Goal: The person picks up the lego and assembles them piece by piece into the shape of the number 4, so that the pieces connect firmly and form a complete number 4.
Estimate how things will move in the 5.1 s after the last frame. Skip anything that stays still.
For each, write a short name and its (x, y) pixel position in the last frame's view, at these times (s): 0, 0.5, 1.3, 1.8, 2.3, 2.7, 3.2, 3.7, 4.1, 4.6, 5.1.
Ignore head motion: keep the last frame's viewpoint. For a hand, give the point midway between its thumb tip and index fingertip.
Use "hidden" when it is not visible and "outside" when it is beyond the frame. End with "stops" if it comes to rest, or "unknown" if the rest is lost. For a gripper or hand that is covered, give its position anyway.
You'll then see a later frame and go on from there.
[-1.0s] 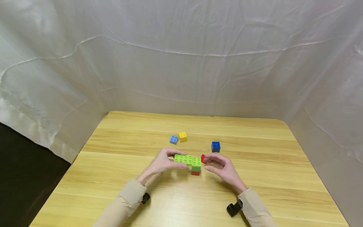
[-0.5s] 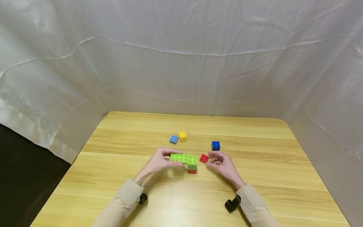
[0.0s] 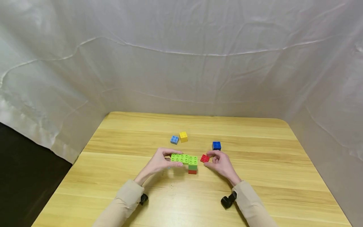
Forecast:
lime green lego plate on green and red base: (187, 161) (187, 161) (192, 161) (195, 160) stops
left hand: (183, 160) (183, 160) (189, 159) (192, 159) stops
right hand: (207, 159) (207, 159) (211, 153) (206, 156) (205, 158) stops

